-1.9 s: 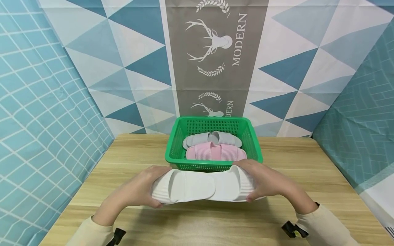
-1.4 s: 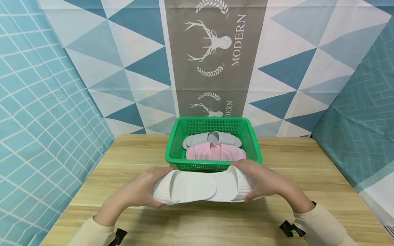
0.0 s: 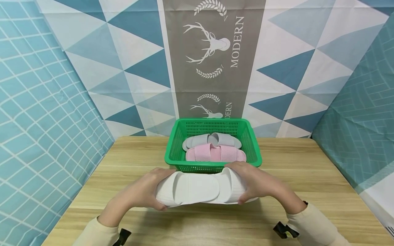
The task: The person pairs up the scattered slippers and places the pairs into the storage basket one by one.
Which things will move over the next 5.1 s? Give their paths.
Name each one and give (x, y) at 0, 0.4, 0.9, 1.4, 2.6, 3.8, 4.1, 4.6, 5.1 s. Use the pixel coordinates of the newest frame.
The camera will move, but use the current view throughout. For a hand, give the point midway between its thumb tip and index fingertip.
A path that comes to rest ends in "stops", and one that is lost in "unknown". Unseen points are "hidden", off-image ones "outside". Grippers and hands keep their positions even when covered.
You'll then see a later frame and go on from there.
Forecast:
white slipper: (183, 189) (183, 189) (185, 190) (186, 190) (189, 191) (191, 192) (191, 192) (192, 191) (194, 192)
white slipper: (223, 187) (222, 188) (220, 189) (219, 189) (215, 190) (214, 191) (212, 192) stops
left hand: (168, 191) (168, 192) (169, 192) (171, 193) (174, 194) (177, 195) (176, 195) (178, 194) (180, 195)
right hand: (228, 187) (226, 187) (224, 187) (222, 188) (216, 190) (215, 191) (214, 192) (211, 192) (210, 194)

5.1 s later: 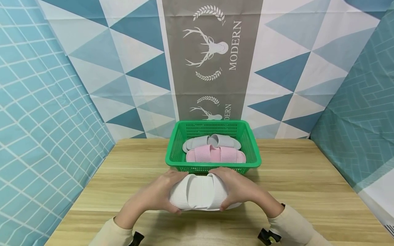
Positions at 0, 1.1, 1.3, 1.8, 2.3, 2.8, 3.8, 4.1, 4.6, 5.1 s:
white slipper: (195, 191) (201, 190) (201, 187) (204, 186) (205, 183) (205, 186) (199, 181) (198, 181) (200, 180) (203, 172)
white slipper: (210, 192) (208, 191) (207, 188) (209, 187) (211, 185) (211, 188) (206, 182) (205, 182) (207, 180) (210, 173)
left hand: (181, 194) (189, 192) (190, 191) (187, 188) (172, 174) (173, 179) (164, 177) (163, 177) (164, 176) (167, 168)
right hand: (211, 193) (209, 192) (208, 190) (209, 189) (215, 186) (216, 187) (232, 175) (230, 178) (232, 175) (234, 169)

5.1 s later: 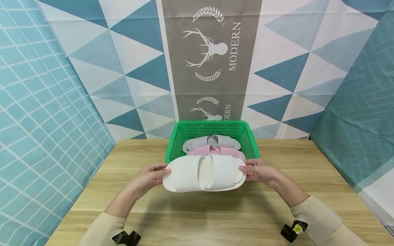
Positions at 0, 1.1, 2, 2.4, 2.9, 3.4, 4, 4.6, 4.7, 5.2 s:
white slipper: (203, 173) (209, 156) (212, 141) (211, 135) (209, 132) (207, 129) (205, 126) (204, 126) (204, 126) (204, 130)
white slipper: (209, 174) (214, 157) (217, 141) (216, 135) (214, 132) (211, 129) (210, 126) (208, 126) (208, 126) (207, 130)
left hand: (166, 169) (160, 152) (164, 149) stops
right hand: (234, 170) (237, 154) (238, 137) (237, 131) (233, 126) (229, 122) (227, 120) (226, 120) (226, 120) (224, 122)

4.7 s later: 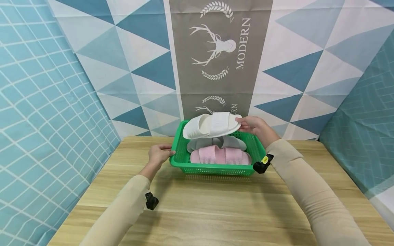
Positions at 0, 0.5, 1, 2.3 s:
white slipper: (210, 126) (209, 129) (209, 132) (211, 136)
white slipper: (214, 126) (213, 129) (213, 132) (216, 137)
right hand: (233, 120) (230, 122) (229, 124) (235, 128)

